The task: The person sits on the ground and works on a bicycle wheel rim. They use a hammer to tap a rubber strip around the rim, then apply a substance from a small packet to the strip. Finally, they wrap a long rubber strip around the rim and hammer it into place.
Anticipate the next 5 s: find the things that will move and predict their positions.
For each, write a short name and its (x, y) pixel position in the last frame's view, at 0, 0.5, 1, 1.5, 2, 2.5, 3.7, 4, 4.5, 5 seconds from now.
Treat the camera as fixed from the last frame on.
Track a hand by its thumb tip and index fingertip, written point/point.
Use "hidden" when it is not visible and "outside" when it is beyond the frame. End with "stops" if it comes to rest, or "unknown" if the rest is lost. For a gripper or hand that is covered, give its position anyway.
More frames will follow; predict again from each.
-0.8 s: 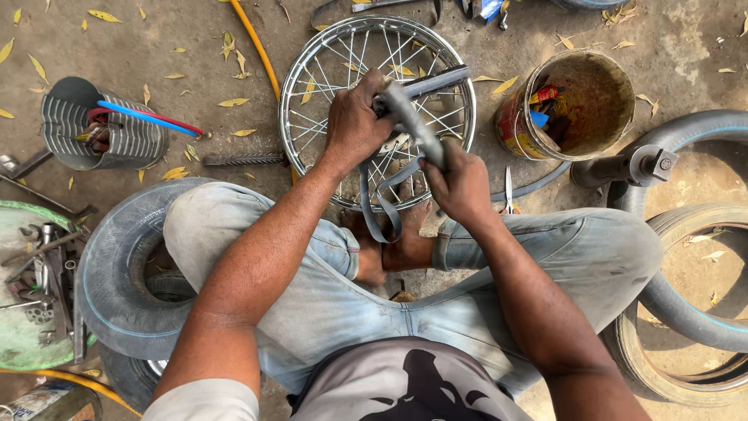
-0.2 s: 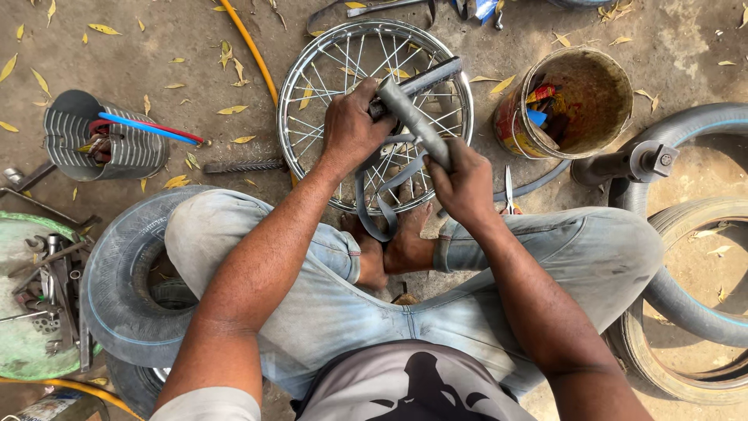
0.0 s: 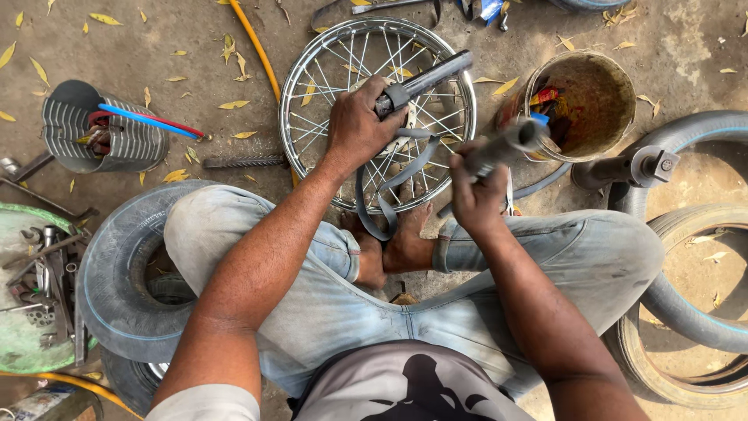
grey metal hammer: (497, 152) (456, 103) (421, 121) (546, 135) (553, 149) hidden (555, 119) stops
dark metal bar tool: (428, 80) (418, 76) (430, 79) (485, 127) hidden hidden hidden hidden hidden hidden
long black rubber strip: (386, 191) (387, 190) (387, 194) (411, 183) (410, 167) (382, 174) (401, 171) (391, 173) (408, 180) (440, 183)
orange-handled scissors: (510, 203) (510, 203) (510, 203) (510, 203) (510, 203) (510, 203) (510, 203) (567, 226) (728, 288) (554, 166)
left hand: (405, 109)/(389, 98) (402, 107)/(384, 101) (400, 109)/(385, 92) (428, 157)/(434, 112) (410, 116)/(402, 67) (347, 146)/(349, 131) (388, 151)/(398, 115) (361, 175)/(366, 161) (425, 152)/(447, 138) (456, 166)/(456, 150)
right hand: (447, 155)/(454, 154) (448, 151)/(458, 145) (433, 156)/(451, 158) (479, 153)/(474, 131) (566, 126)/(577, 125) unknown

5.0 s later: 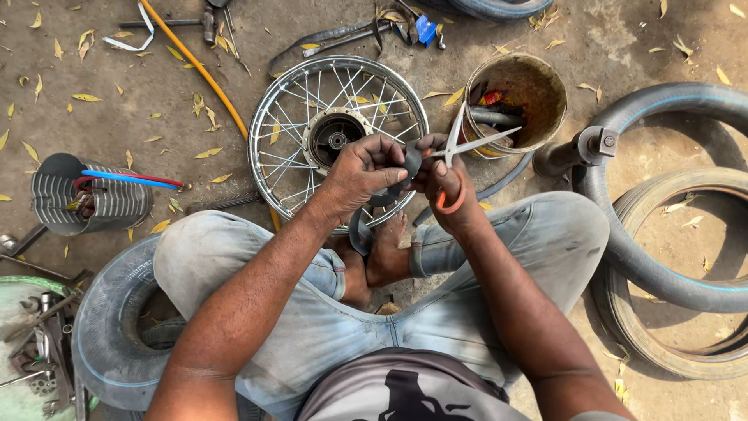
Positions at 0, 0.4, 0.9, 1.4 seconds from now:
long black rubber strip: (392, 191) (390, 190) (364, 169) (380, 176)
orange-handled scissors: (450, 152) (439, 130) (385, 151) (386, 157)
left hand: (403, 173)/(401, 159) (392, 175)/(397, 168) (366, 130)/(360, 105) (390, 151)/(385, 126)
right hand: (443, 154)/(426, 132) (417, 156)/(433, 131) (388, 190)/(402, 164) (376, 196)/(398, 166)

